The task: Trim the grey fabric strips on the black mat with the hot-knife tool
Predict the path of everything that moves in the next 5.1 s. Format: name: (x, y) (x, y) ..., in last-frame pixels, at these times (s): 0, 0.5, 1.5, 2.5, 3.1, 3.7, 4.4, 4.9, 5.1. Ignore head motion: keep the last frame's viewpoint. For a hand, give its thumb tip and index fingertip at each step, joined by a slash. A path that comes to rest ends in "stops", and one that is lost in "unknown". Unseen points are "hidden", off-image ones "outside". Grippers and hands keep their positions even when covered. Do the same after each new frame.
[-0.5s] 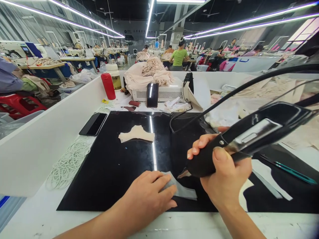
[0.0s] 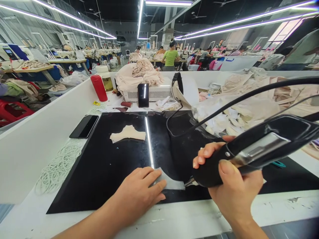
black hot-knife tool: (252, 150) (252, 151) (257, 148) (245, 144) (253, 151) (233, 153) (188, 145) (178, 147) (182, 149)
translucent grey peaked fabric piece: (167, 181) (173, 182) (179, 184) (180, 184) (180, 184) (160, 177) (152, 179) (150, 186) (149, 188)
left hand: (165, 195)/(164, 183) (177, 207)/(176, 188) (180, 206)/(180, 187) (180, 205)/(180, 186) (179, 204)/(180, 187) (153, 194)/(157, 180) (142, 190)/(142, 185) (143, 190)/(142, 190) (141, 191)/(142, 190)
right hand: (217, 156)/(225, 140) (217, 158)/(226, 142) (221, 154)/(230, 140) (211, 148)/(223, 136) (215, 153)/(225, 141) (201, 160)/(208, 144) (159, 156)/(170, 139) (151, 160)/(163, 142) (154, 162)/(165, 143)

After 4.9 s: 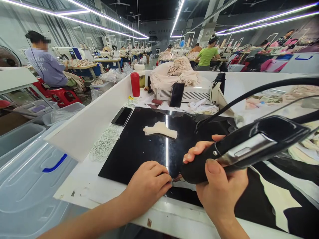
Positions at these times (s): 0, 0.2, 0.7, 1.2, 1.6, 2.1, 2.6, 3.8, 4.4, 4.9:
black hot-knife tool: (242, 149) (248, 151) (244, 150) (237, 149) (237, 158) (251, 155) (266, 150) (256, 149) (254, 154) (247, 164)
translucent grey peaked fabric piece: (179, 182) (180, 183) (178, 184) (176, 184) (177, 185) (183, 182) (190, 182) (192, 183) (191, 185) (186, 184)
left hand: (171, 183)/(170, 183) (172, 183)/(172, 183) (166, 192)/(170, 186) (168, 192)/(171, 186) (166, 188)/(167, 184) (166, 190)/(170, 185) (179, 189)/(194, 175) (184, 205)/(196, 173) stops
right hand: (204, 154)/(215, 140) (207, 157)/(217, 142) (206, 157)/(216, 141) (201, 156)/(212, 142) (204, 159)/(216, 144) (218, 158)/(231, 139) (232, 145)/(248, 133) (227, 145)/(242, 134) (225, 152)/(238, 139) (222, 164)/(231, 146)

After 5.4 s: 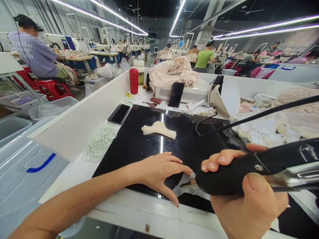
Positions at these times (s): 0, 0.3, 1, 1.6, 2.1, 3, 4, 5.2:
black hot-knife tool: (264, 171) (257, 168) (290, 164) (287, 148) (282, 147) (296, 174) (301, 177) (301, 167)
translucent grey peaked fabric piece: (186, 185) (185, 186) (185, 174) (181, 176) (181, 179) (181, 179) (182, 180) (189, 180)
left hand: (181, 209)/(196, 175) (180, 208)/(196, 174) (169, 178)/(167, 179) (184, 182)/(187, 165) (189, 205)/(188, 171) (187, 203)/(188, 169) (188, 202)/(188, 169) (182, 187)/(189, 189)
right hand: (238, 166)/(247, 148) (227, 165)/(238, 148) (257, 159)/(271, 145) (238, 145)/(253, 137) (231, 146)/(246, 138) (256, 172)/(264, 155) (253, 169)/(266, 155) (245, 162)/(261, 150)

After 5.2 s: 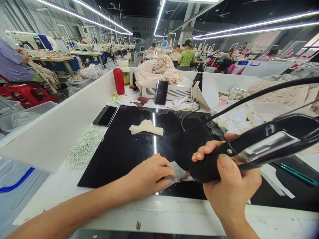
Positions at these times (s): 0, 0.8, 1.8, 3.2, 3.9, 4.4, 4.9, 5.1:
black hot-knife tool: (254, 147) (255, 152) (278, 152) (287, 150) (282, 136) (289, 127) stops
translucent grey peaked fabric piece: (176, 173) (178, 173) (180, 177) (182, 176) (176, 174) (169, 177) (155, 138) (150, 127)
left hand: (171, 181)/(177, 181) (169, 191)/(179, 185) (175, 200)/(181, 183) (176, 203)/(185, 183) (166, 170)/(169, 162) (166, 167)/(167, 168) (152, 137)/(152, 131) (146, 123)/(147, 117)
right hand: (215, 149)/(228, 137) (215, 153)/(227, 141) (236, 150)/(252, 139) (241, 146)/(257, 138) (241, 141)/(259, 133) (177, 167)/(173, 160) (163, 135)/(162, 139) (157, 125)/(155, 129)

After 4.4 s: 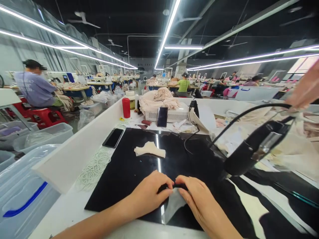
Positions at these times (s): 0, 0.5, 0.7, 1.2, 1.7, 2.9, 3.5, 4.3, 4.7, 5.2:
translucent grey peaked fabric piece: (174, 201) (159, 159) (154, 149) (150, 149) (151, 146) hidden hidden hidden hidden hidden
translucent grey peaked fabric piece: hidden hidden hidden hidden (249, 201) (249, 201) (261, 174) (247, 234) (211, 219) (189, 207)
left hand: (170, 191)/(171, 192) (156, 159)/(156, 152) (151, 145)/(151, 139) (150, 144)/(150, 140) (159, 159)/(163, 158) (239, 226)/(240, 219) (242, 227)/(242, 220) (244, 204)/(238, 213) (217, 207)/(208, 202) (188, 194)/(180, 192)
right hand: (181, 190)/(177, 183) (166, 157)/(166, 160) (160, 147)/(158, 150) (156, 150)/(154, 150) (220, 208)/(214, 210) (259, 219)/(251, 221) (277, 168)/(270, 172) (279, 224)/(254, 227) (237, 217)/(222, 204) (212, 218)/(205, 206)

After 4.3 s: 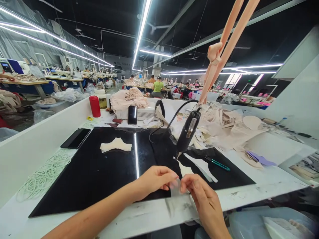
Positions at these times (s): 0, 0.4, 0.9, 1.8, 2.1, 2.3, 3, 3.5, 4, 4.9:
translucent grey peaked fabric piece: (177, 191) (157, 190) (143, 186) (131, 185) (129, 180) (135, 180) (136, 177) stops
long translucent grey fabric strip: (201, 165) (201, 165) (201, 165) (201, 165) (201, 165) (201, 165) (201, 165) (201, 165) (201, 165) (190, 157)
left hand: (177, 173)/(178, 181) (161, 179)/(158, 179) (143, 176)/(139, 176) (133, 174)/(131, 176) (130, 168)/(132, 167) (130, 174)/(133, 176) (130, 174)/(134, 176) stops
right hand: (192, 179)/(183, 186) (173, 183)/(169, 178) (158, 188)/(157, 182) (151, 185)/(145, 180) (149, 181)/(144, 177) (150, 184)/(144, 180) (192, 161)/(193, 159) (191, 162)/(194, 161) (191, 162)/(193, 161) (192, 160)/(194, 159)

